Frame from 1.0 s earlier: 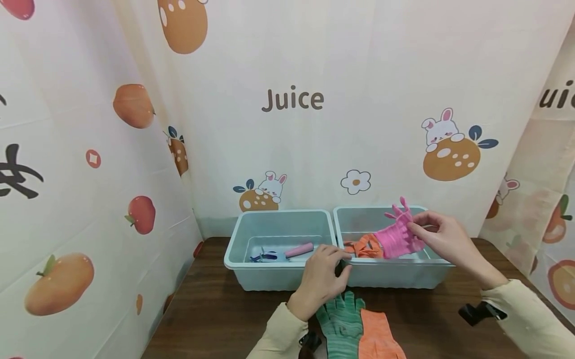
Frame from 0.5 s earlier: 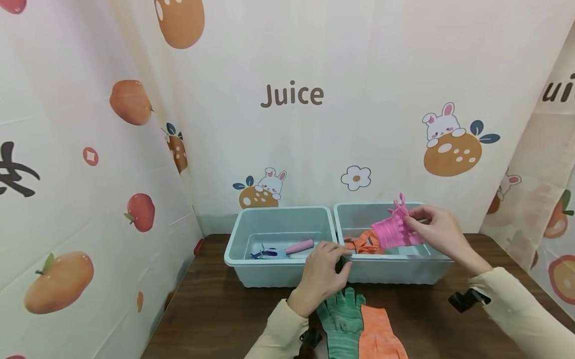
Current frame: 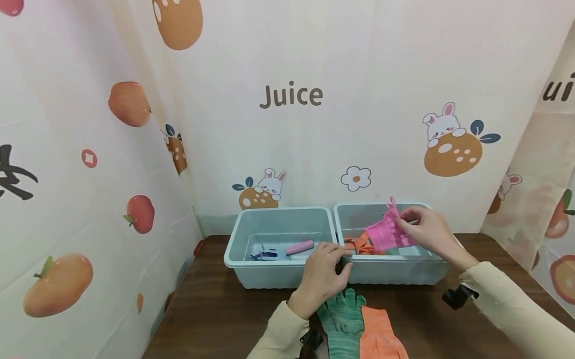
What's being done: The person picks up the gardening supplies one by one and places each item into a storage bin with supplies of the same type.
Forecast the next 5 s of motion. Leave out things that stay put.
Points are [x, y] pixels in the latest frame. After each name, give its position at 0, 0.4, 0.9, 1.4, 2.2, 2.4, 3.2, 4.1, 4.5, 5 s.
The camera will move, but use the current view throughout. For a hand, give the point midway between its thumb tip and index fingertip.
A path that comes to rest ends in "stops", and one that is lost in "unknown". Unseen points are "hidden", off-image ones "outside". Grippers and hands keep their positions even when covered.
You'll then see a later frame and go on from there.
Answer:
pink glove: [389, 231] [387, 234] [380, 249] stops
right hand: [398, 222] [395, 225] [392, 233] [393, 236] [391, 247] [389, 254] [387, 281] [377, 326] [374, 337] [373, 340]

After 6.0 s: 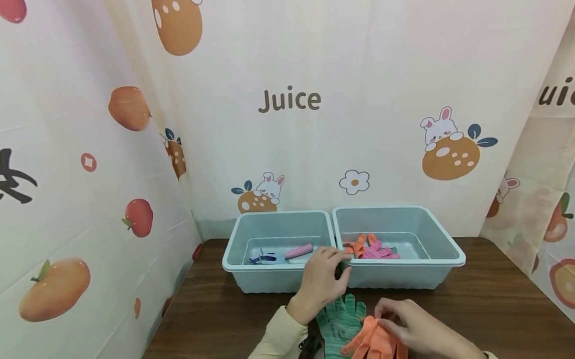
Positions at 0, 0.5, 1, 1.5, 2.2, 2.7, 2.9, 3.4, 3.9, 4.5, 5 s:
orange glove: [376, 340] [382, 318] [383, 299] [386, 294] [387, 277] [389, 265] [389, 262] [388, 250] [388, 237] [385, 237] [384, 235]
right hand: [379, 325] [389, 299] [394, 283] [398, 277] [401, 262] [404, 253] [405, 249] [407, 240] [407, 229] stops

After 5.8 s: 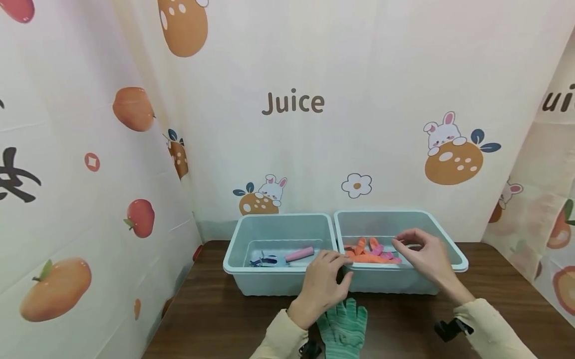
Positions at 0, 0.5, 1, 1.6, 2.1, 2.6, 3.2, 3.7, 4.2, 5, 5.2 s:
right hand: [397, 242] [398, 258] [387, 284] [368, 320] [359, 331] [351, 336] [348, 353] [349, 354] [352, 348] [360, 335] [363, 331]

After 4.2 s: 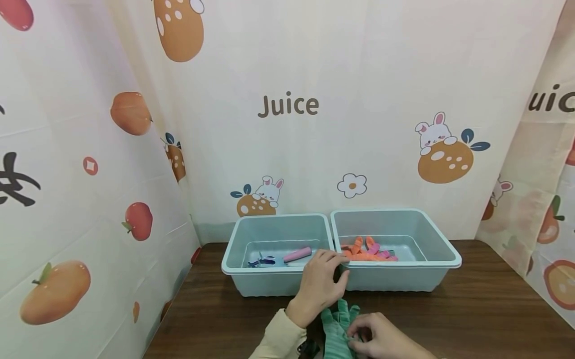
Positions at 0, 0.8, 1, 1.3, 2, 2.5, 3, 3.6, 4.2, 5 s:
green glove: [340, 332] [344, 332] [346, 329] [350, 321] [361, 307] [364, 298] [370, 283] [372, 254] [376, 235] [375, 232]
right hand: [350, 345] [357, 332] [360, 327] [365, 320] [374, 304] [378, 296] [384, 282] [387, 256] [391, 237] [387, 232]

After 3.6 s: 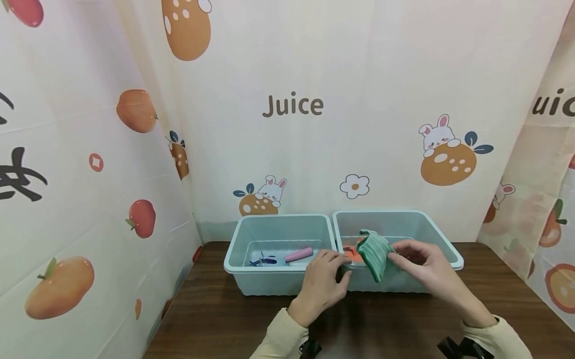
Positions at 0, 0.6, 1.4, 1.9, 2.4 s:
green glove: [376, 254] [380, 236] [378, 233] [376, 231] [372, 255]
right hand: [390, 256] [394, 237] [390, 233] stops

